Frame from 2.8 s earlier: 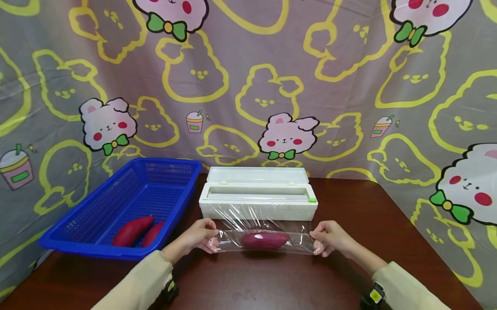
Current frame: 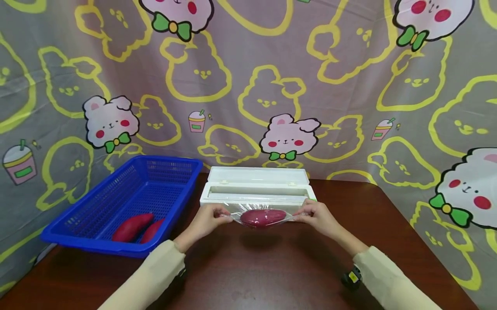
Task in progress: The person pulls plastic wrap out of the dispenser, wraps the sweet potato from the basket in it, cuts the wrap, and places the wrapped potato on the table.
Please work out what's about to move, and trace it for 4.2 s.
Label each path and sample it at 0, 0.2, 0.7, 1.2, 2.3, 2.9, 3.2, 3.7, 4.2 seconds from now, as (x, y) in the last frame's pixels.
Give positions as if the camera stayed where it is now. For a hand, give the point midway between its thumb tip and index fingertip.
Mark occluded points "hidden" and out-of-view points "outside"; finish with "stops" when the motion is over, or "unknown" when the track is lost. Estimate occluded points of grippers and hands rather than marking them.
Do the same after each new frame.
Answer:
clear plastic wrap sheet: (262, 213) (263, 211) (262, 208) (262, 216) (261, 221) (267, 221) (274, 220) (269, 220) (269, 220)
left hand: (231, 220) (231, 215) (236, 203) (240, 213) (241, 224) (255, 216) (272, 212) (285, 208) (292, 203)
right hand: (294, 220) (295, 215) (287, 205) (279, 218) (282, 223) (305, 204) stops

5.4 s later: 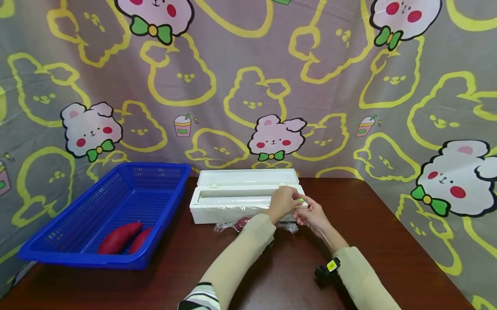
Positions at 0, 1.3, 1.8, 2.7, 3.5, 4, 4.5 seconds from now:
green slide cutter: (301, 201) (280, 201) (251, 200) (231, 200) (219, 200) (205, 201) (201, 201)
left hand: (301, 202) (279, 204) (250, 203) (231, 202) (217, 202) (203, 201) (197, 201)

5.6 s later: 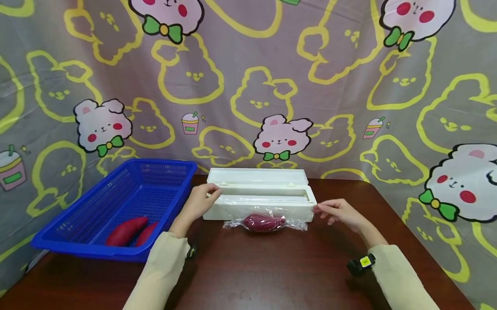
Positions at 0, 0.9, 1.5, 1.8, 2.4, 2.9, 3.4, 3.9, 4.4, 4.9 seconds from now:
purple sweet potato: (264, 223) (263, 225) (266, 233) (266, 234) (266, 234) (265, 245) (267, 257) (267, 249) (266, 236) (264, 233)
clear plastic wrap sheet: (265, 220) (264, 223) (266, 233) (266, 234) (266, 234) (265, 243) (267, 255) (267, 247) (266, 236) (264, 231)
left hand: (222, 192) (258, 212) (261, 233) (259, 230) (257, 233) (255, 238) (252, 257) (245, 249) (246, 239) (248, 225)
right hand: (315, 210) (283, 216) (273, 233) (272, 234) (275, 241) (278, 248) (285, 263) (285, 252) (284, 243) (278, 231)

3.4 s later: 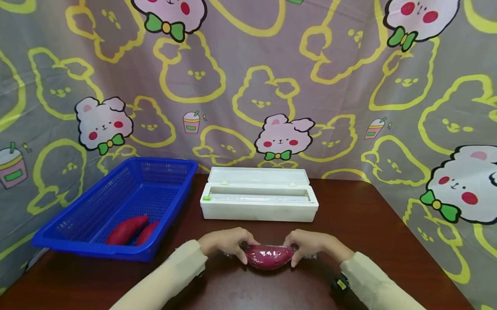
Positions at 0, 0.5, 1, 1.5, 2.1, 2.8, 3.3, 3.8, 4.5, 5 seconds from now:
purple sweet potato: (269, 257) (268, 248) (268, 236) (266, 232) (269, 240) (275, 239) (303, 220) (342, 203) (345, 210) (344, 210)
clear plastic wrap sheet: (269, 255) (268, 247) (268, 235) (266, 231) (269, 239) (274, 237) (304, 219) (343, 200) (348, 208) (347, 207)
left hand: (254, 257) (246, 248) (247, 238) (250, 225) (257, 236) (259, 229) (257, 236) (258, 242) (257, 246) (249, 233)
right hand: (287, 263) (286, 252) (286, 242) (279, 231) (280, 233) (286, 238) (316, 227) (349, 213) (352, 221) (349, 215)

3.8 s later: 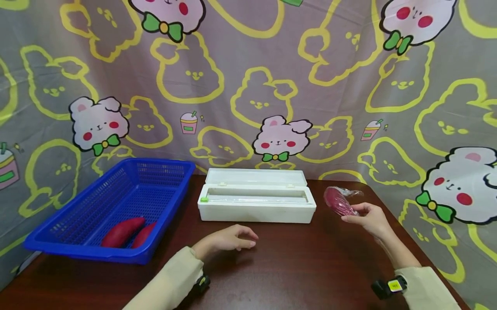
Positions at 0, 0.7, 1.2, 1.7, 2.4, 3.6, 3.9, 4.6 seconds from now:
purple sweet potato: (340, 204) (343, 211) (342, 211) (351, 215) stops
clear plastic wrap sheet: (341, 201) (345, 209) (345, 208) (353, 214) stops
left hand: (256, 244) (255, 247) (247, 234) (224, 197) (217, 198) (219, 192) (221, 190) (220, 187)
right hand: (347, 214) (350, 221) (347, 216) (313, 201) (297, 202) (299, 195) (297, 194) (297, 189)

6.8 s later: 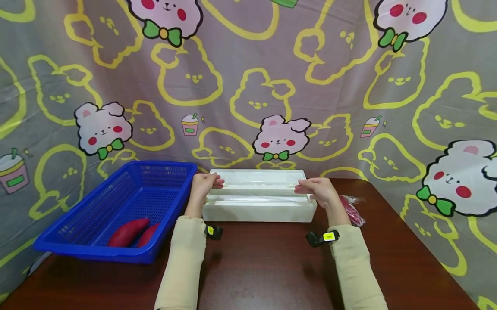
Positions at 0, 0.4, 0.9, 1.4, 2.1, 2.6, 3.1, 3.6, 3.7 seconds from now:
clear plastic wrap sheet: (259, 187) (259, 187) (259, 184) (259, 183) (260, 183) (259, 182) (260, 179) stops
left hand: (217, 176) (217, 178) (213, 175) (214, 173) (217, 177) (214, 173) (215, 166) stops
right hand: (297, 184) (298, 184) (300, 181) (302, 178) (301, 177) (302, 174) (303, 172) (305, 169) (306, 168)

